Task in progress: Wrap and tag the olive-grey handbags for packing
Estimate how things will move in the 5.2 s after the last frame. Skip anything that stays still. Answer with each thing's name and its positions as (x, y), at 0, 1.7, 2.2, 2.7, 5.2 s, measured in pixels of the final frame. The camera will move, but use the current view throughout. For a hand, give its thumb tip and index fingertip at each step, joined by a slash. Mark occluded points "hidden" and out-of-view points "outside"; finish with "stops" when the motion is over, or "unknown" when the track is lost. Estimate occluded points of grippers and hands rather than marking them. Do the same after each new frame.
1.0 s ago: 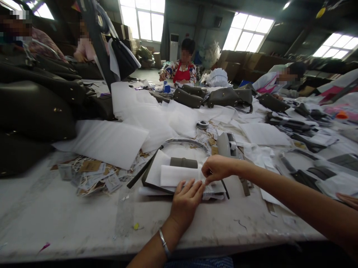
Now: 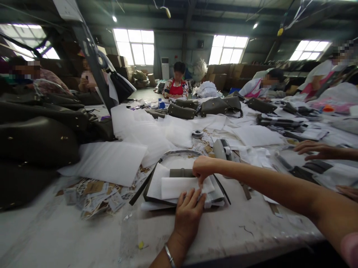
olive-grey handbag with white foam wrap: (183, 185) hidden hidden (193, 183) (192, 184)
right hand: (200, 187)/(200, 178) (193, 169)/(195, 175) unknown

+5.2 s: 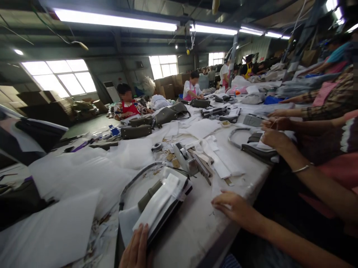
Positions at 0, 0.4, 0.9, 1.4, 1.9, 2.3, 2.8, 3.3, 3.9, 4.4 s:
olive-grey handbag with white foam wrap: (157, 203) (155, 205) (144, 202) (136, 199) (163, 197) (170, 214) (172, 220) (172, 211) (172, 218) (170, 214)
translucent plastic wrapping strip: (217, 199) outside (182, 213) (167, 216) (163, 210) (160, 205) (150, 204) (167, 243) (169, 230) (158, 226)
left hand: (146, 245)/(146, 229) (148, 246)/(143, 228) (131, 250)/(115, 237) (124, 251)/(107, 239) (150, 242)/(149, 225) (168, 256)/(174, 235) (176, 257)/(180, 235) (177, 254)/(178, 236) (175, 255)/(177, 234) (165, 250)/(170, 234)
right hand: (215, 204)/(212, 206) (219, 194)/(219, 183) (178, 199)/(177, 203) (152, 199)/(147, 188) outside/(152, 256) (152, 199)/(154, 200) (140, 194)/(146, 194) (163, 236)/(163, 241) (158, 221)/(150, 209) (155, 215)/(145, 208)

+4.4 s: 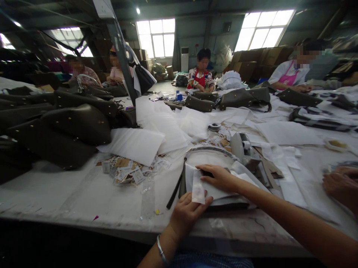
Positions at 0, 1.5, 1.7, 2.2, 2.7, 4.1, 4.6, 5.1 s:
olive-grey handbag with white foam wrap: (218, 188) (218, 190) (218, 190) (217, 188) (221, 183) stops
translucent plastic wrapping strip: (198, 187) (189, 174) (189, 169) (188, 155) (209, 196) (209, 212) (211, 229) (210, 214)
left hand: (203, 206)/(213, 200) (211, 213)/(218, 205) (212, 213)/(218, 205) (210, 212)/(217, 204) (207, 206)/(211, 198) (207, 212)/(210, 194) stops
right hand: (202, 178)/(194, 168) (187, 169)/(180, 160) (187, 163)/(179, 159) (187, 152)/(185, 155) (209, 192)/(199, 192) (217, 227)/(218, 233) (225, 254)/(220, 255) (227, 222)/(217, 214)

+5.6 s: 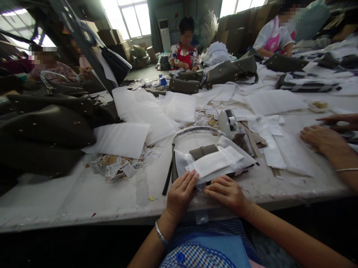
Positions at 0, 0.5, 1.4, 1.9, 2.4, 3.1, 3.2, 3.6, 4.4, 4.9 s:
translucent plastic wrapping strip: (200, 197) (200, 199) (199, 203) (200, 189) (200, 202) (212, 216) (214, 214) (197, 175) stops
left hand: (197, 189)/(198, 175) (201, 187)/(200, 174) (196, 186)/(200, 174) (201, 187)/(201, 175) (197, 185)/(201, 176) (197, 185)/(202, 176) (198, 185)/(202, 176) (195, 184)/(198, 179) (193, 185)/(197, 176) (191, 185)/(198, 176)
right hand: (209, 193)/(204, 192) (210, 195)/(204, 194) (206, 220)/(200, 215) (205, 181)/(200, 179) (208, 218)/(196, 211) (222, 220)/(210, 220) (222, 211)/(210, 212) (197, 170)/(196, 172) (197, 158)/(195, 158) (233, 118)/(233, 123)

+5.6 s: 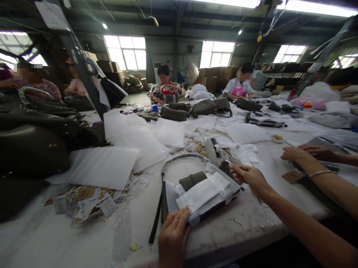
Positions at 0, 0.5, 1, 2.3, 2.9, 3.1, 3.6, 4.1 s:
piece of clear tape: (228, 165) (232, 164) (216, 189) (183, 202) (180, 195) (180, 194) (178, 187) (178, 190)
right hand: (230, 165)/(231, 170) (234, 168)/(235, 171) (223, 193)/(218, 194) (185, 204)/(183, 195) (175, 196)/(176, 192) (175, 196)/(175, 191) (173, 181)/(173, 178) (178, 197)/(177, 187)

